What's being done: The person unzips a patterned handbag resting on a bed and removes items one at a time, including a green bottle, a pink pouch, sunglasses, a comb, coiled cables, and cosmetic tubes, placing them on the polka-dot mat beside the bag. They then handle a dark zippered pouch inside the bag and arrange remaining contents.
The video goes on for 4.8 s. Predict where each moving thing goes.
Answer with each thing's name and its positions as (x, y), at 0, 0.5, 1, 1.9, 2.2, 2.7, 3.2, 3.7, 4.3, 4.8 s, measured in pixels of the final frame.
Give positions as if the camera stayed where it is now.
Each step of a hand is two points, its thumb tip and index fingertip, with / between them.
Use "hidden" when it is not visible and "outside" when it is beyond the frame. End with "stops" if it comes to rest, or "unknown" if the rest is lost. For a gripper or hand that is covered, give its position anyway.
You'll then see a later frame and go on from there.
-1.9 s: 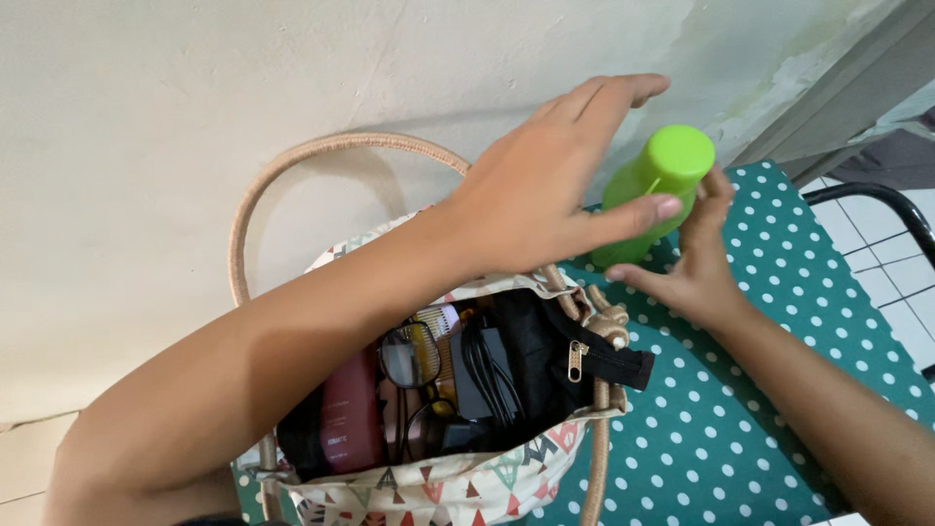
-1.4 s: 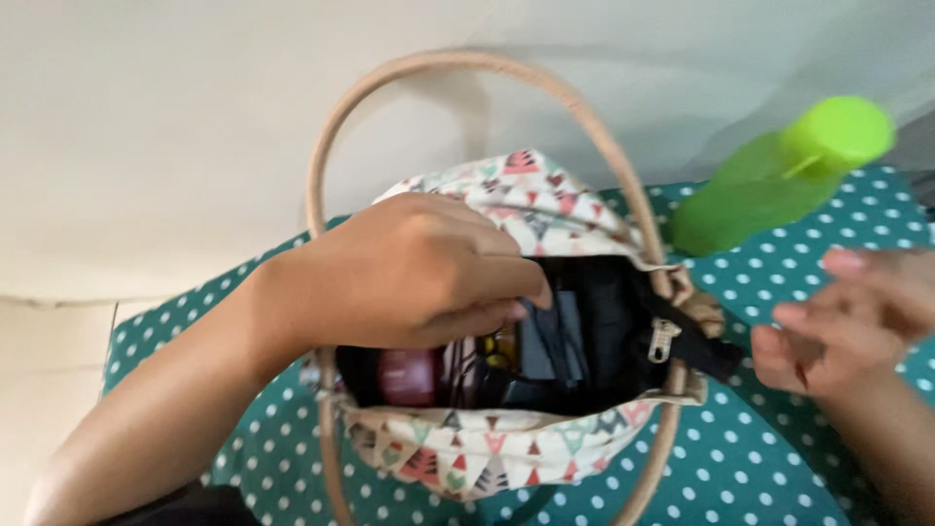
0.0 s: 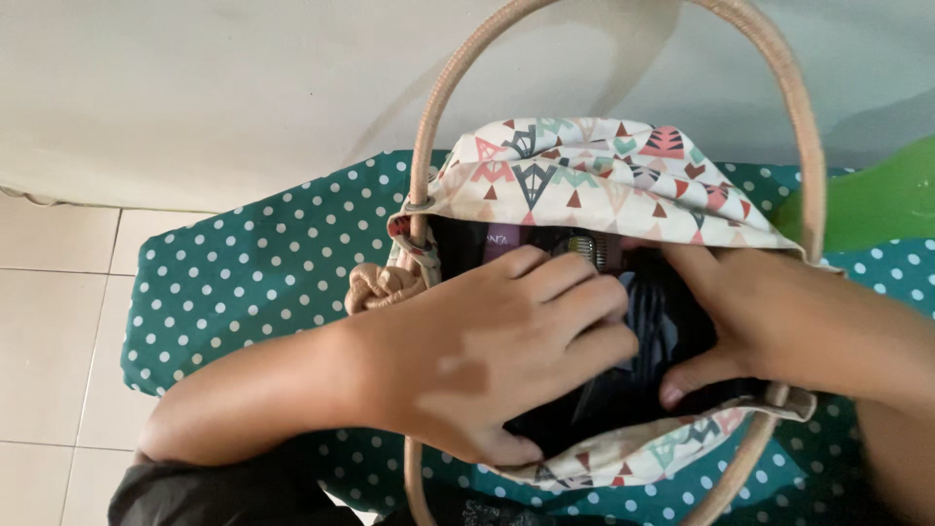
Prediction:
black charger with coiled cable: (643, 333) (648, 322) (660, 284) (624, 253) (613, 244) (616, 243) (599, 218) (619, 255) (628, 330) (656, 310)
left hand: (522, 453)/(603, 344) (520, 446)/(633, 268) (624, 333)/(626, 181) (602, 267)/(619, 158) (586, 249)/(623, 142) (573, 245)/(618, 143) (570, 215)/(599, 136) (602, 264)/(631, 165) (598, 345)/(667, 255) (623, 331)/(683, 191)
right hand: (672, 393)/(663, 242) (657, 349)/(640, 274) (673, 302)/(648, 218) (681, 334)/(670, 313) (664, 307)/(641, 280) (662, 302)/(627, 275) (671, 316)/(655, 311) (719, 313)/(703, 305) (698, 255)/(696, 230) (717, 227)/(681, 184)

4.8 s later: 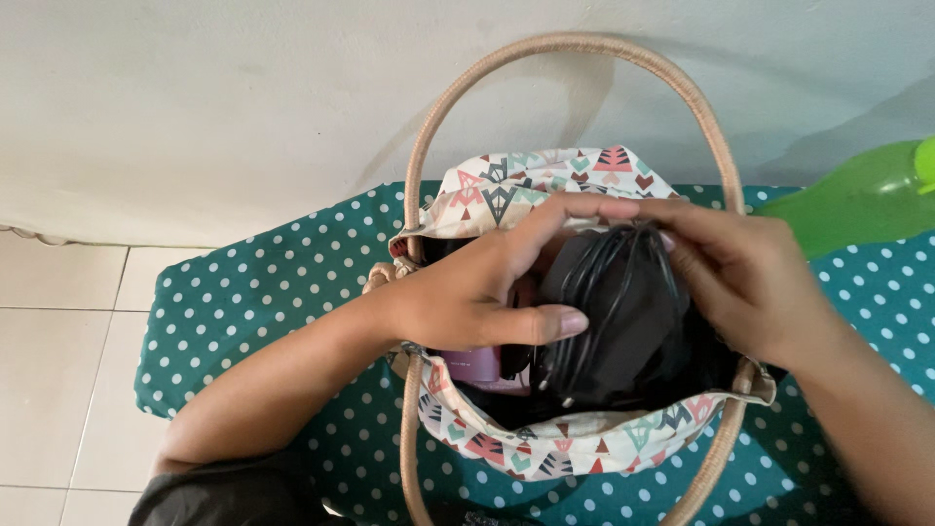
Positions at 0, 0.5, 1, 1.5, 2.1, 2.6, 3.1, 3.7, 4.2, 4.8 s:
black charger with coiled cable: (614, 310) (616, 264) (646, 272) (822, 301) (813, 344) (803, 340) (813, 338) (808, 303) stops
patterned handbag: (577, 321) (577, 321) (577, 321) (577, 321) (545, 325) (539, 324) (571, 325) (556, 308) (556, 308) (565, 311)
left hand: (580, 323)/(621, 207) (586, 301)/(604, 191) (609, 334)/(595, 216) (822, 320)/(760, 230) (787, 342)/(734, 325) (773, 339)/(722, 318) (790, 328)/(789, 308) (577, 291)/(589, 280) (480, 325)/(531, 263) (491, 382)/(563, 212)
right hand: (668, 242)/(635, 206) (689, 306)/(624, 227) (665, 285)/(638, 215) (850, 299)/(792, 262) (845, 330)/(822, 299) (804, 322)/(776, 290) (806, 316)/(809, 289) (698, 358)/(676, 320) (623, 297)/(614, 221) (608, 333)/(604, 233)

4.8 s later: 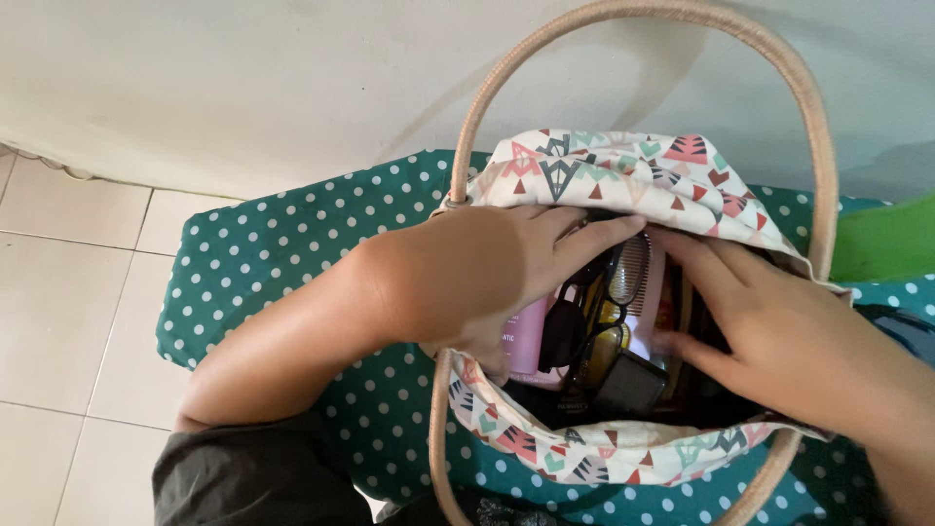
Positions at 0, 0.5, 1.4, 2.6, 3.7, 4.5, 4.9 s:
pink perfume bottle with white cap: (524, 330) (524, 330) (524, 330) (538, 354) (784, 298) outside outside
left hand: (544, 384)/(646, 209) (496, 326)/(654, 202) (494, 325)/(632, 180) (536, 326)/(607, 267) (690, 344)/(814, 201) outside outside
right hand: (665, 339)/(668, 230) (660, 324)/(681, 252) (638, 350)/(603, 279) (563, 375)/(569, 305) (801, 303)/(788, 225) outside outside

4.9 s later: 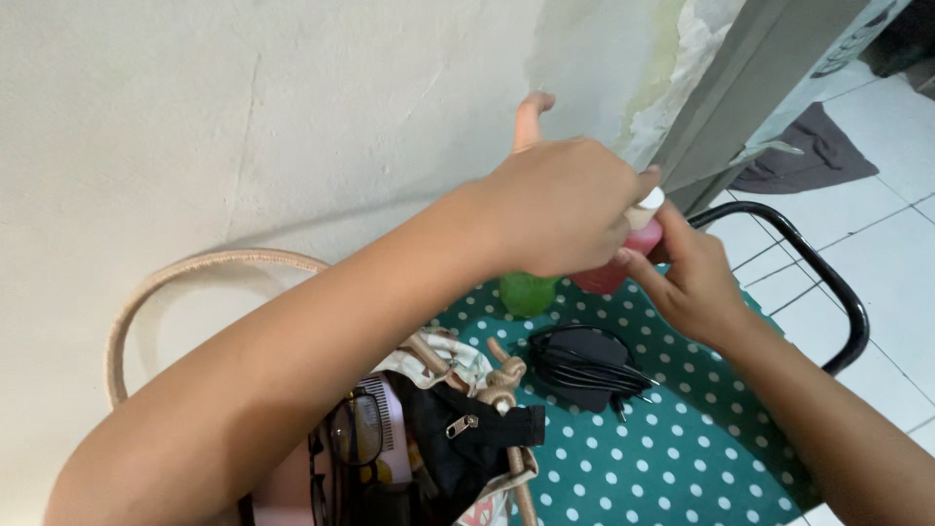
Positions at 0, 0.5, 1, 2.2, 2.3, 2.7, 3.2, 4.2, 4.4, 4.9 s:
pink perfume bottle with white cap: (619, 251) (599, 255) (601, 254) (548, 238) stops
patterned handbag: (387, 446) (387, 446) (387, 446) (358, 435) (365, 431) (375, 420) (373, 409) (356, 414) (348, 417) (296, 437)
left hand: (619, 230)/(659, 171) (592, 205)/(606, 213) (596, 204)/(624, 163) outside/(239, 516) (261, 525)/(238, 511) outside/(241, 515) outside outside outside (308, 515)/(253, 364)
right hand: (619, 254)/(633, 194) (600, 265)/(617, 237) (599, 269)/(632, 195) (476, 450)/(457, 429) (477, 443)/(469, 416) (486, 450)/(459, 384) (492, 469)/(473, 386) (472, 455)/(462, 381) (468, 420)/(453, 384) (396, 369)/(356, 322)

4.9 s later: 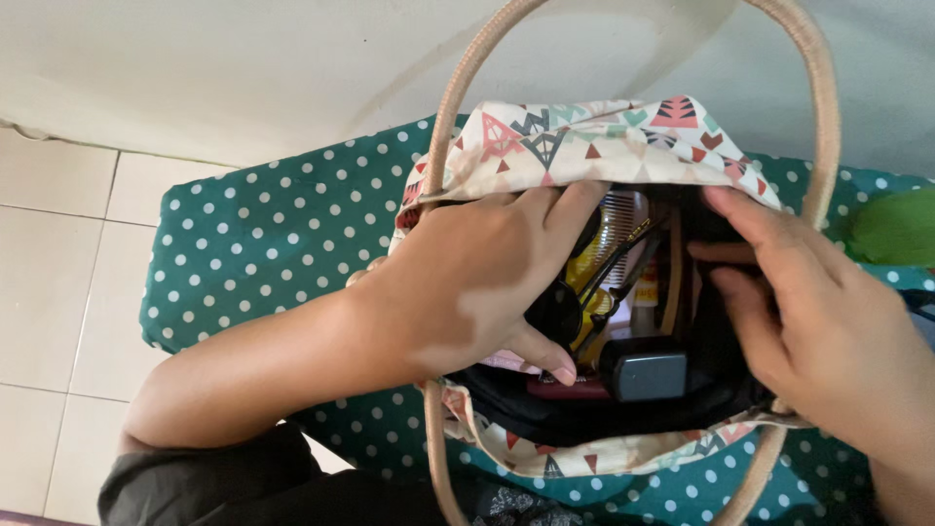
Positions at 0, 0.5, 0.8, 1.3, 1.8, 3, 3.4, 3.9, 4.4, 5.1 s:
black-framed clear eyeglasses: (606, 285) (617, 320) (649, 306) (719, 307) outside (861, 261) (831, 258) (837, 259) (858, 273) (858, 273)
black sunglasses: (557, 311) (557, 311) (557, 311) (557, 311) (557, 311) (557, 311) (557, 311) (557, 311) (557, 311) (550, 288)
left hand: (579, 386)/(589, 171) (553, 409)/(617, 197) (601, 359)/(612, 284) (679, 348)/(659, 294) outside (757, 337)/(776, 346) (758, 336)/(776, 345) (741, 301)/(780, 331) (777, 282)/(829, 275) (529, 252)/(597, 255)
right hand: (727, 281)/(724, 193) (679, 321)/(680, 276) (724, 297)/(720, 271) (730, 347)/(711, 311) outside (833, 272)/(875, 231) (820, 292)/(826, 265) (808, 305)/(814, 274) (847, 312)/(841, 281) (635, 338)/(599, 280)

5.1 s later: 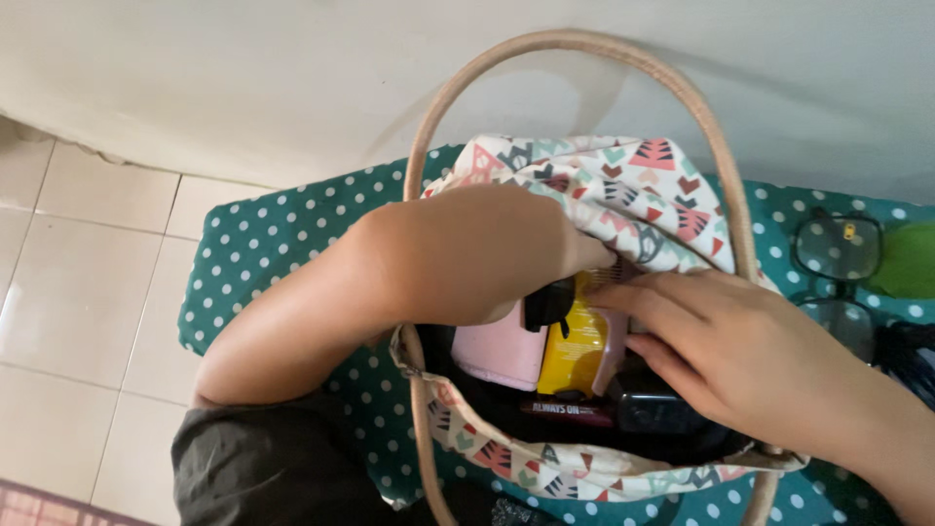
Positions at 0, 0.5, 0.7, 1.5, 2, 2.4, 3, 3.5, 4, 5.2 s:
black sunglasses: (549, 302) (607, 343) (667, 338) (828, 229) (852, 266) (841, 252) (810, 254) (802, 244) stops
patterned handbag: (592, 324) (592, 324) (592, 324) (592, 324) (592, 324) (592, 324) (592, 324) (592, 324) (592, 324) (573, 296)
left hand: (529, 270)/(592, 272) (587, 324)/(608, 305) (618, 317)/(623, 282) (769, 248)/(805, 126) (814, 232)/(847, 157) (797, 237)/(829, 167) (798, 223)/(846, 158) (659, 334)/(675, 332) (530, 332)/(627, 260) (502, 369)/(573, 274)
right hand: (637, 350)/(601, 296) (630, 394)/(623, 327) (644, 387)/(647, 300) (815, 266)/outside (851, 296)/(931, 202) (830, 293)/(883, 267) (813, 288)/(857, 299) (835, 315)/(854, 291) (688, 416)/(664, 332) (667, 386)/(651, 288)

